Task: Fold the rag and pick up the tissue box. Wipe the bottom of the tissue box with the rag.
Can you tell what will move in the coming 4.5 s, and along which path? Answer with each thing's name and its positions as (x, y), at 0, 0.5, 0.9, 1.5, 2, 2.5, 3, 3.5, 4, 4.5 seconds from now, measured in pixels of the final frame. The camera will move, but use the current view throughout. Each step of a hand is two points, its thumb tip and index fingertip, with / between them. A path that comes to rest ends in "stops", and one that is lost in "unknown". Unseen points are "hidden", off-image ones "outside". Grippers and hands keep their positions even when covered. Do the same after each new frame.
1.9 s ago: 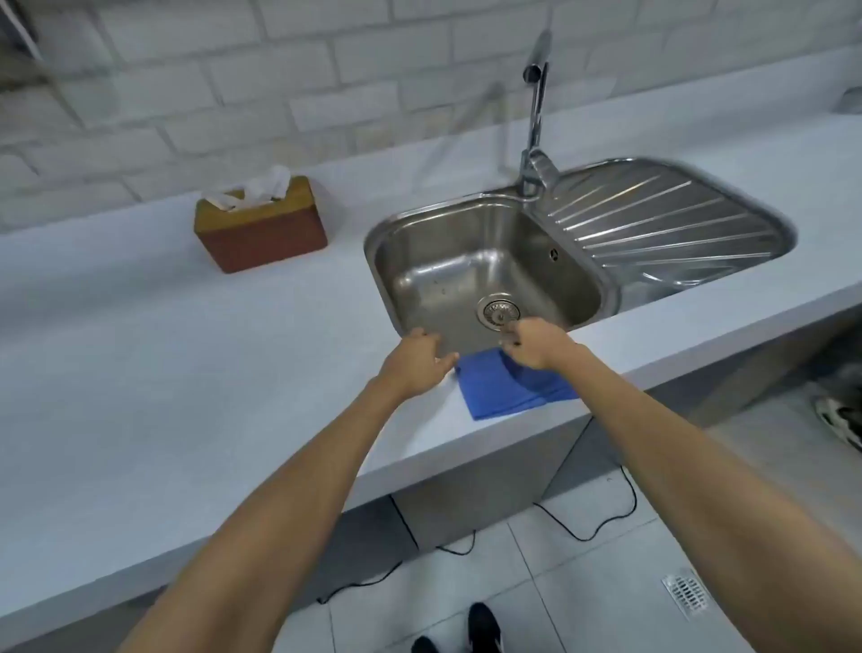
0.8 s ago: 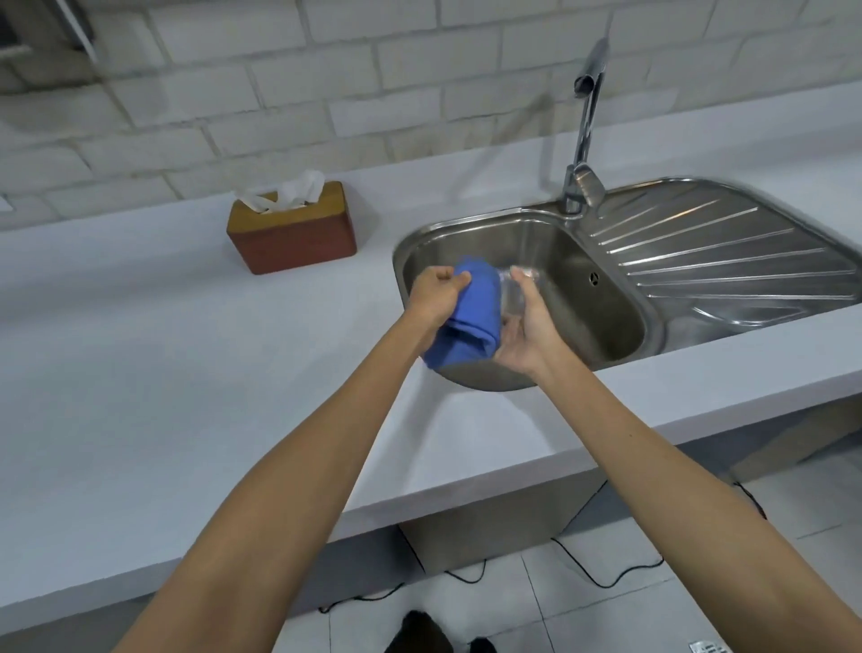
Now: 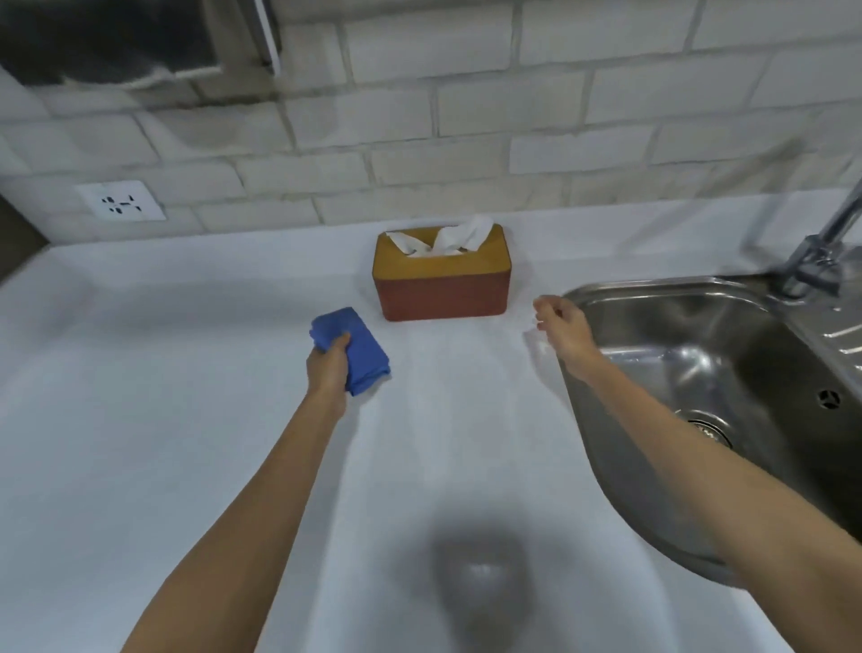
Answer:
blue rag: (353, 350) (358, 285) (362, 291) (346, 320) (350, 304) (349, 297) (366, 297) (371, 287) (375, 292) (380, 292)
red-brown tissue box with wooden lid: (443, 273) (443, 273) (444, 281) (443, 332) (447, 316) (446, 311) (454, 313) stops
left hand: (351, 337)/(346, 341) (360, 282)/(358, 284) (369, 287)/(369, 290) (343, 291)/(351, 308) (349, 275)/(354, 301) (336, 278)/(355, 304) (377, 284)/(350, 270) (381, 272)/(352, 255) (397, 295)/(376, 268) (413, 306)/(395, 276)
right hand: (535, 303)/(535, 305) (509, 268)/(497, 274) (507, 280)/(502, 280) (516, 289)/(520, 314) (514, 270)/(509, 295) (503, 267)/(479, 289) (499, 274)/(489, 292) stops

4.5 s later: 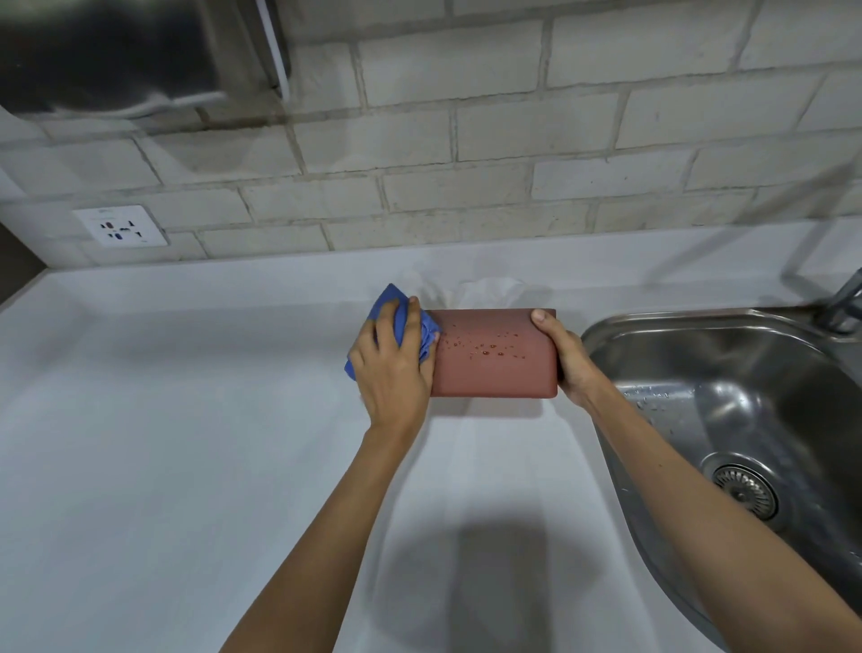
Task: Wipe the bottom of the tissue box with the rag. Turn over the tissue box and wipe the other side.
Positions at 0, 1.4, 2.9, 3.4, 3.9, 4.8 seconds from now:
blue rag: (393, 333) (433, 326) (497, 345) (503, 354) (421, 369) (346, 369)
red-brown tissue box with wooden lid: (473, 353) (463, 353) (459, 349) (460, 347) (462, 351) (446, 376)
left hand: (428, 347)/(410, 314) (476, 318)/(451, 297) (535, 355)/(502, 325) (549, 364)/(517, 328) (457, 340)/(403, 349) (362, 354)/(352, 357)
right hand: (529, 313)/(510, 327) (525, 314)/(513, 324) (524, 314)/(512, 328) (524, 318)/(514, 331) (479, 366)/(529, 326) (397, 494)/(430, 430)

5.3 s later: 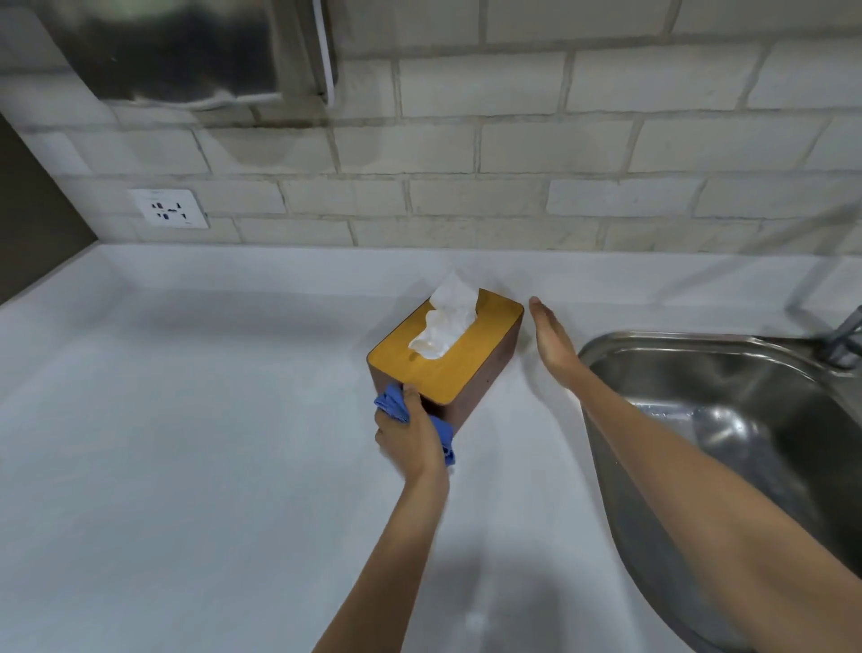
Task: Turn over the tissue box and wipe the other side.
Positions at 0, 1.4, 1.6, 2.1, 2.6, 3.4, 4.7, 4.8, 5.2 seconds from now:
blue rag: (414, 421) (378, 362) (379, 349) (381, 305) (397, 311) (399, 350) (446, 357) (430, 352) (459, 358)
red-brown tissue box with wooden lid: (447, 357) (472, 368) (473, 359) (477, 347) (475, 344) stops
left hand: (405, 386)/(398, 403) (393, 319)/(389, 351) (397, 310)/(392, 335) (391, 287)/(394, 292) (420, 309)/(399, 279) (427, 361)/(414, 332) (475, 372)/(464, 345) (458, 363)/(446, 338) (487, 377)/(476, 349)
right hand: (534, 298)/(532, 301) (548, 332)/(564, 362) (545, 311)/(540, 326) (540, 302)/(506, 321) (532, 308)/(512, 321) (533, 305)/(516, 321) (531, 308)/(516, 325) stops

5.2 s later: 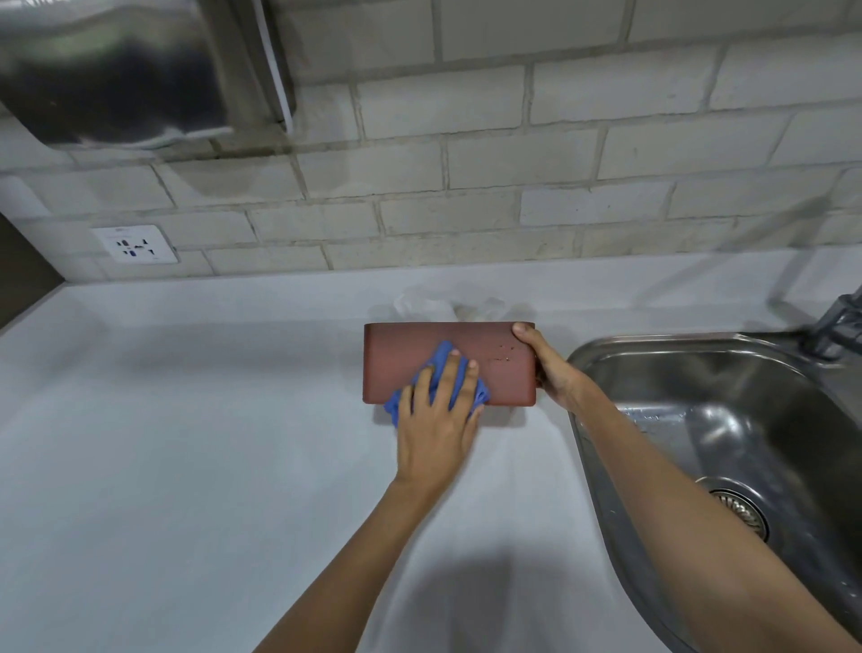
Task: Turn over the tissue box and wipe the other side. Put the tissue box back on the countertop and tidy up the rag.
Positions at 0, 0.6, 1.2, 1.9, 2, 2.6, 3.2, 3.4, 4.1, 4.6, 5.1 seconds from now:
blue rag: (439, 382) (437, 360) (486, 369) (496, 366) (489, 361) (468, 362) (441, 391) (440, 408) (567, 512) outside outside
red-brown tissue box with wooden lid: (450, 364) (443, 360) (446, 359) (445, 357) (446, 357) (448, 358) (458, 366) (464, 369) (467, 381) stops
left hand: (469, 400)/(457, 371) (468, 373)/(452, 346) (524, 388)/(506, 354) (541, 388)/(512, 347) (527, 382)/(503, 344) (505, 374)/(484, 345) (476, 375)/(414, 372) (459, 389)/(432, 396) (550, 479)/(562, 489) (637, 622)/(665, 644) outside
right hand: (508, 327)/(495, 347) (501, 329)/(494, 348) (501, 328)/(487, 353) (506, 327)/(490, 351) (505, 326)/(490, 352) (505, 329)/(494, 349) (492, 365)/(516, 357) (498, 383)/(524, 372) (570, 502)/(554, 495) outside outside

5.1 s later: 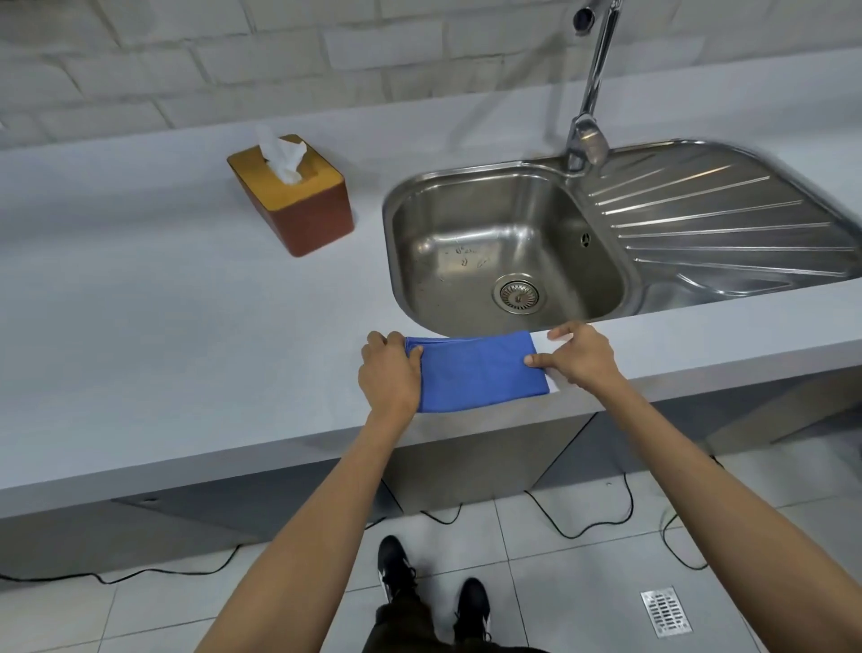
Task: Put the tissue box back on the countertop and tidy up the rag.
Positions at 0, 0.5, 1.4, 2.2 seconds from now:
red-brown tissue box with wooden lid: (291, 195) (291, 195) (288, 189) (294, 175)
left hand: (409, 341)/(398, 344) (378, 271)/(376, 283) (285, 196)/(280, 216) (228, 149)/(211, 148)
right hand: (519, 358)/(548, 341) (467, 283)/(484, 278) (335, 148)/(352, 170) (340, 130)/(350, 146)

